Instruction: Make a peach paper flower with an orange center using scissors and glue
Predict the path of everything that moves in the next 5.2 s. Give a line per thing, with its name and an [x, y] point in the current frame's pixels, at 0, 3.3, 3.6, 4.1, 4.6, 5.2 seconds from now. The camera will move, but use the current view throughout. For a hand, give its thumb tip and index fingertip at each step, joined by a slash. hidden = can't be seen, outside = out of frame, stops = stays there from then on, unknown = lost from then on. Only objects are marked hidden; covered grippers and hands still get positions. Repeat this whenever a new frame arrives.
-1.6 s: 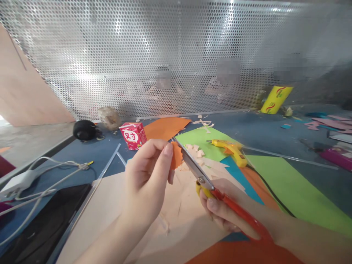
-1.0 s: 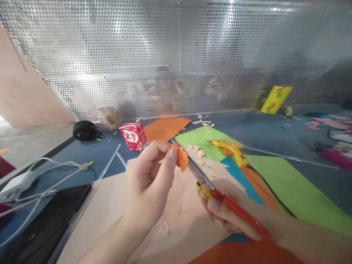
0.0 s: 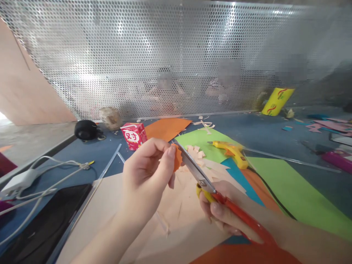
small orange paper circle: [177, 157] [177, 156] [178, 156] [182, 156] [183, 158] [189, 161]
left hand: [173, 146]/[174, 162] [181, 152]/[172, 157] [181, 152]/[172, 157] [182, 151]/[175, 161] [180, 151]/[174, 162] [185, 152]/[179, 160]
right hand: [209, 201]/[214, 218] [206, 197]/[212, 210] [209, 201]/[213, 215] [207, 199]/[217, 214] stops

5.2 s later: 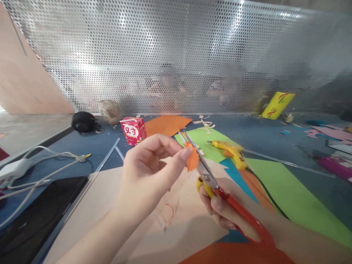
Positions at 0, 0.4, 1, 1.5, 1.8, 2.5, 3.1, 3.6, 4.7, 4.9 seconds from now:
small orange paper circle: [191, 157] [186, 150] [184, 151] [183, 151] [184, 153] [188, 154] [178, 146] [162, 144] [184, 152] [187, 153]
red and yellow scissors: [213, 186] [214, 185] [214, 186] [214, 184] [214, 185] [213, 184] [213, 167] [214, 152] [233, 155] [233, 155]
left hand: [188, 148]/[181, 155] [182, 143]/[181, 146] [181, 144]/[177, 152] [180, 147]/[177, 155] [181, 148]/[178, 156] [186, 147]/[180, 156] [177, 139]/[173, 145] [166, 137]/[165, 135] [182, 157]/[185, 150] [186, 157]/[188, 153]
right hand: [208, 201]/[217, 210] [206, 198]/[215, 207] [203, 192]/[212, 205] [198, 194]/[211, 203] [199, 189]/[211, 203] [197, 190]/[213, 201] [198, 169]/[212, 182] [212, 157]/[219, 158] [186, 149]/[192, 155] [190, 149]/[197, 157]

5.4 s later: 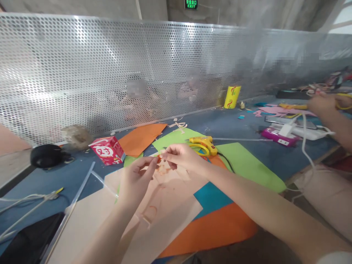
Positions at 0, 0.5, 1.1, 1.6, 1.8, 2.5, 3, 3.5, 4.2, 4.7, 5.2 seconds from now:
small orange paper circle: [158, 158] [157, 156] [160, 161] [160, 156] [160, 158] [157, 162] [146, 156] [134, 153] [110, 151] [111, 156] [112, 156]
red and yellow scissors: [195, 149] [195, 149] [195, 149] [195, 149] [195, 149] [195, 149] [183, 154] [183, 154] [178, 166] [172, 182] hidden
left hand: [158, 159]/[160, 163] [156, 156]/[156, 162] [158, 155]/[156, 167] [157, 156]/[155, 160] [156, 156]/[157, 162] [158, 158]/[156, 158] [151, 157]/[144, 154] [138, 150]/[135, 149] [112, 152]/[104, 153] [117, 155]/[107, 156] [118, 153]/[108, 154]
right hand: [158, 155]/[169, 160] [163, 151]/[165, 161] [160, 169]/[168, 165] [162, 152]/[164, 162] [162, 153]/[165, 159] [160, 162]/[163, 165] [186, 157]/[189, 152] [185, 157]/[190, 149] unknown

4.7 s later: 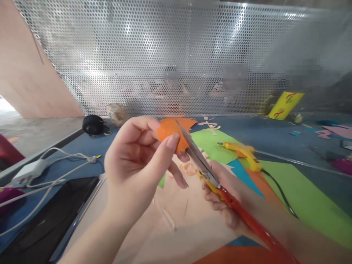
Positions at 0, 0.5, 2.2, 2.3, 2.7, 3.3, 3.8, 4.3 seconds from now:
small orange paper circle: [172, 136] [174, 137] [184, 149] [179, 144] [183, 138] [198, 151] [201, 161] [169, 138]
red and yellow scissors: [218, 188] hidden hidden hidden [219, 159] [223, 152] [227, 148] [213, 150]
left hand: [178, 137]/[170, 136] [181, 135]/[171, 133] [189, 147]/[183, 156] [186, 142]/[180, 149] [183, 139]/[182, 140] [196, 153]/[198, 155] [200, 160]/[199, 152] [170, 137]/[168, 138]

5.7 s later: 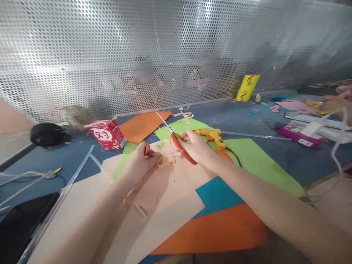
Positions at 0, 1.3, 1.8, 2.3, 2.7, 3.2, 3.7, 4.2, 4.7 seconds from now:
small orange paper circle: [147, 151] hidden [116, 148] [125, 144] [151, 149] [157, 150] [159, 148] [159, 150] [162, 148]
red and yellow scissors: [174, 137] [170, 157] [195, 176] stops
peach paper flower: [167, 155] hidden [160, 151] [163, 143] [167, 142] [162, 150] [161, 151] [162, 152] [164, 151]
right hand: [173, 140]/[180, 141] [174, 161]/[179, 157] [174, 133]/[176, 139] [175, 136]/[180, 136] [176, 134]/[179, 134] [172, 141]/[173, 139] [171, 147]/[173, 139] [166, 150]/[172, 139] [171, 149]/[174, 139]

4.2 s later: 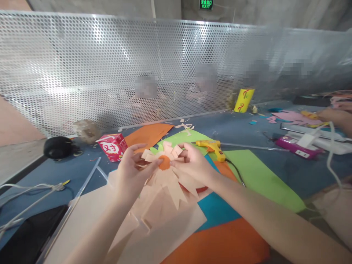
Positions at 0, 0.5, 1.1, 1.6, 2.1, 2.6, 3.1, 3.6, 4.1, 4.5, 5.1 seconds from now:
small orange paper circle: [164, 162] [166, 160] [166, 161] [165, 162] [163, 163] [162, 163] [155, 164] [138, 150] [131, 149] [133, 151] [144, 156]
red and yellow scissors: [197, 188] [197, 188] [197, 188] [197, 188] [197, 188] [197, 188] [197, 188] [182, 178] [182, 169] [180, 161] [181, 165]
peach paper flower: [167, 164] [168, 163] [168, 164] [166, 164] [166, 166] [164, 169] [162, 179] [160, 189] stops
left hand: [164, 159]/[148, 147] [164, 159]/[152, 150] [162, 161]/[155, 153] [159, 161]/[147, 149] [159, 165]/[160, 148] [158, 166]/[161, 152] [153, 160]/[153, 160] [138, 151]/[135, 149] [130, 150]/[128, 148] [133, 150]/[131, 149] [148, 155]/[143, 154]
right hand: [170, 163]/[175, 152] [175, 161]/[178, 152] [173, 161]/[177, 155] [170, 160]/[173, 155] [169, 165]/[173, 157] [169, 169]/[172, 160] [168, 175]/[166, 165] [180, 174]/[178, 164] [196, 164]/[189, 161] [191, 165]/[189, 157] [211, 150]/[214, 153]

